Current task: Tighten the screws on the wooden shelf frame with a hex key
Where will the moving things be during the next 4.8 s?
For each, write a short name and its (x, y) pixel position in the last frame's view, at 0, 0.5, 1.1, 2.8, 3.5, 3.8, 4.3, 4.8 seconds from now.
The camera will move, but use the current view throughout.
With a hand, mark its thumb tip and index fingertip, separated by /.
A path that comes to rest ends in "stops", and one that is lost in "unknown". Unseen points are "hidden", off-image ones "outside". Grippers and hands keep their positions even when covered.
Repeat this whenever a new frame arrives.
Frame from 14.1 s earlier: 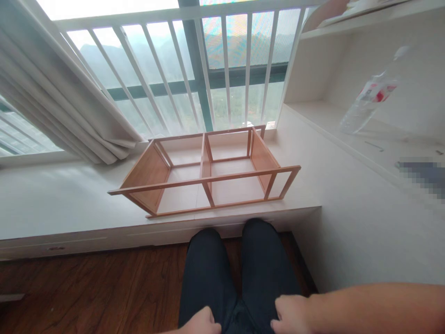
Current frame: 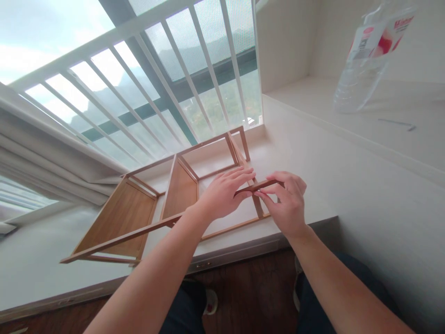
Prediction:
small metal hex key: (398, 123) (398, 123) (398, 123) hidden (293, 189) (266, 192) (273, 198) (265, 194)
left hand: (254, 192)/(257, 177) (255, 192)/(258, 178) (254, 192)/(258, 178) (263, 191)/(256, 180) (263, 190)/(258, 177) (263, 188)/(260, 176) (255, 180)/(259, 175) (256, 181)/(259, 174)
right hand: (257, 189)/(262, 193) (259, 189)/(264, 193) (258, 192)/(264, 191) (379, 120)/(384, 121) (288, 184)/(288, 183) (271, 196)/(270, 192) (278, 199)/(273, 196) (269, 207)/(264, 195)

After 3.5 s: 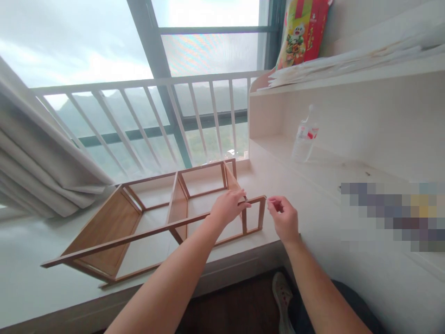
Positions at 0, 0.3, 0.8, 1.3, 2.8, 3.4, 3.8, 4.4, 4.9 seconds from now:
small metal hex key: (270, 201) (253, 204) (257, 208) (252, 204) (252, 214) (253, 214) (251, 207) stops
left hand: (251, 205)/(247, 196) (251, 203)/(248, 196) (245, 198)/(248, 195) (246, 198)/(248, 194) (245, 199)/(248, 195) (245, 199)/(247, 195) (245, 198)/(248, 195) (246, 198)/(248, 194) (249, 201)/(248, 195)
right hand: (267, 200)/(267, 201) (257, 208)/(255, 207) (261, 210)/(257, 210) (255, 215)/(252, 207) (249, 218)/(249, 212) (251, 216)/(251, 213) (257, 209)/(254, 211) (254, 214)/(253, 212) (252, 215)/(253, 214)

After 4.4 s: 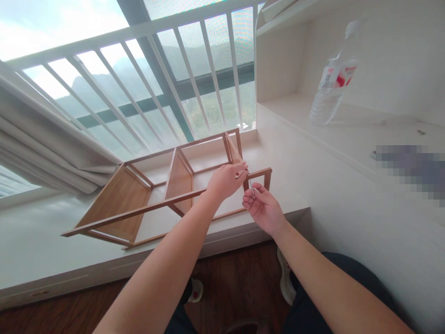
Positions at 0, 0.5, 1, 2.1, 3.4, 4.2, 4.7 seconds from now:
right hand: (254, 189)/(254, 187) (251, 190)/(254, 189) (253, 190)/(255, 196) (251, 192)/(257, 201) (254, 189)/(259, 201) (252, 189)/(260, 202) (256, 184)/(255, 199)

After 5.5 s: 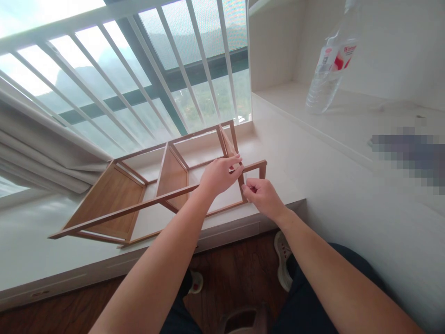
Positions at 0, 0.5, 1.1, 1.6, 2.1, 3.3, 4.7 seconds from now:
right hand: (243, 187)/(254, 196) (244, 186)/(252, 195) (248, 179)/(251, 194) (249, 179)/(251, 194) (242, 187)/(251, 201) (245, 184)/(255, 195) (249, 178)/(254, 194)

